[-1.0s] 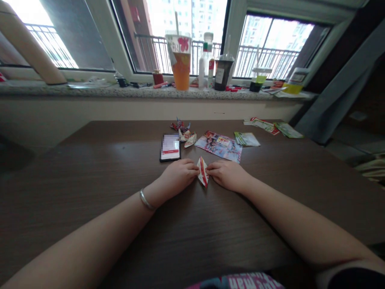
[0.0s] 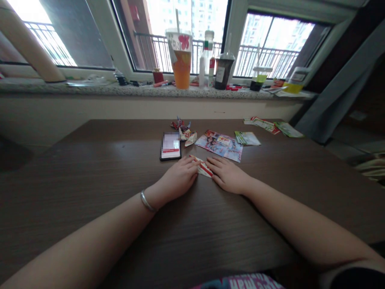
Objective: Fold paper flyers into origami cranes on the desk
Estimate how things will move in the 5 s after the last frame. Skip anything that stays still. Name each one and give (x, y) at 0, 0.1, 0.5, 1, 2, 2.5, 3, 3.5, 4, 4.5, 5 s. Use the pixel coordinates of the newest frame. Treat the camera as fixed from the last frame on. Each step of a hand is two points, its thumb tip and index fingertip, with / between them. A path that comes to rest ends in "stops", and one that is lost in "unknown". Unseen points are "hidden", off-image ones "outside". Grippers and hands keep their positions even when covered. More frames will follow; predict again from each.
left hand: (198, 174)/(205, 170) (197, 175)/(204, 166) (199, 178)/(203, 172) (204, 184)/(206, 168) (198, 173)/(202, 166) (200, 170)/(198, 168) (199, 169)/(198, 169) (201, 168)/(198, 169) (201, 165)/(196, 169) stops
right hand: (212, 176)/(204, 163) (213, 173)/(204, 162) (215, 167)/(206, 161) (213, 167)/(205, 164) (207, 169)/(207, 167) (204, 171)/(204, 169) (205, 171)/(205, 169) (205, 166)/(206, 168) (206, 165)/(210, 168) stops

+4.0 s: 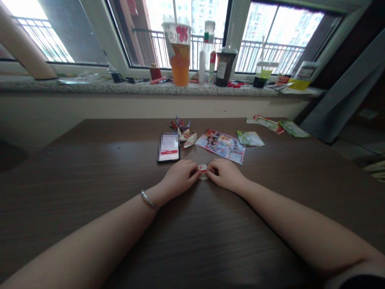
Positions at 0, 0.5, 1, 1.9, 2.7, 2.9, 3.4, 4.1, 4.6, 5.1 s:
left hand: (201, 173)/(195, 176) (201, 171)/(196, 174) (200, 172)/(195, 175) (196, 173)/(197, 172) (197, 181)/(203, 176) (198, 184)/(202, 178) (198, 185)/(199, 182) (201, 186)/(205, 175) (199, 183)/(206, 174) (199, 181)/(208, 173)
right hand: (207, 172)/(212, 176) (206, 171)/(210, 174) (206, 172)/(211, 175) (208, 174)/(208, 174) (210, 177)/(206, 176) (209, 178)/(207, 178) (211, 179)/(210, 178) (213, 175)/(210, 178) (211, 175)/(210, 177) (213, 169)/(207, 168)

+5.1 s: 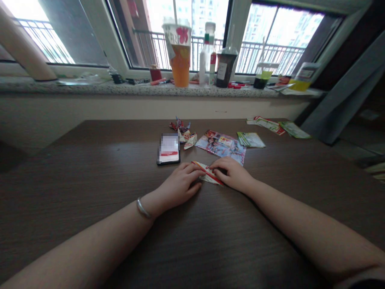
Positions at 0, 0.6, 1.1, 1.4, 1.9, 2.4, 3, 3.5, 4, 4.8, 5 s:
left hand: (201, 184)/(209, 175) (200, 181)/(206, 175) (204, 185)/(202, 179) (203, 183)/(200, 181) (201, 182)/(200, 183) (200, 183)/(200, 184) (203, 182)/(199, 184) (201, 184)/(200, 184) (201, 181)/(198, 184) (201, 178)/(195, 182) (202, 178)/(195, 182)
right hand: (214, 172)/(208, 170) (216, 179)/(206, 180) (208, 183)/(207, 176) (207, 186)/(206, 178) (207, 185)/(206, 181) (207, 185)/(209, 184) (208, 185)/(207, 183) (208, 183)/(206, 182) (208, 180)/(213, 182) stops

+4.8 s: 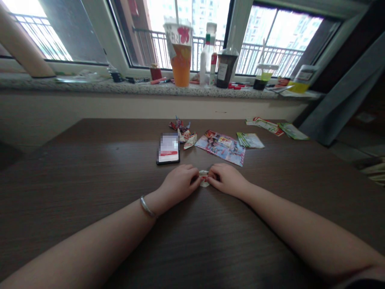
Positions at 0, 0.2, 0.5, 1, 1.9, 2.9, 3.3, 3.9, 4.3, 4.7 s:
left hand: (201, 178)/(195, 182) (202, 178)/(195, 182) (201, 179)/(195, 181) (201, 180)/(202, 181) (198, 185)/(205, 181) (194, 188)/(196, 187) (197, 185)/(202, 181) (197, 182)/(204, 175) (201, 182)/(206, 178) (201, 181)/(202, 180)
right hand: (207, 179)/(213, 181) (208, 179)/(213, 181) (208, 179)/(213, 180) (209, 180)/(209, 179) (211, 183)/(209, 182) (215, 184)/(214, 185) (220, 182)/(211, 184) (214, 180)/(210, 179) (210, 178)/(208, 173) (207, 181)/(204, 172)

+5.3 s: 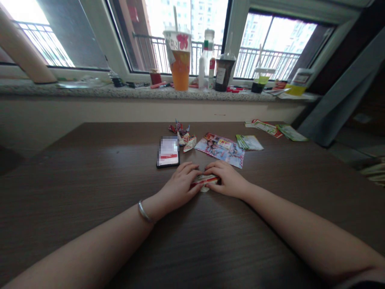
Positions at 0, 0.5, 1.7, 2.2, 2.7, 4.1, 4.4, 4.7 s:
left hand: (202, 184)/(203, 174) (201, 184)/(203, 175) (197, 182)/(204, 177) (199, 186)/(206, 184) (199, 186)/(203, 185) (200, 185)/(199, 185) stops
right hand: (208, 185)/(203, 176) (208, 184)/(205, 175) (212, 179)/(211, 180) (209, 184)/(208, 183) stops

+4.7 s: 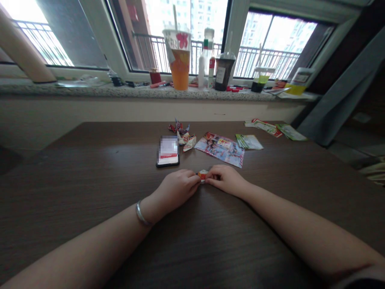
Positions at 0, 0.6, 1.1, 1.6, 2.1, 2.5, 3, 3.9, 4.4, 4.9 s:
right hand: (205, 181)/(206, 182) (207, 180)/(210, 182) (207, 180)/(214, 182) (207, 180)/(214, 181) (208, 180)/(213, 180) (208, 179)/(213, 180) (211, 183)/(208, 183) (214, 183)/(213, 186) stops

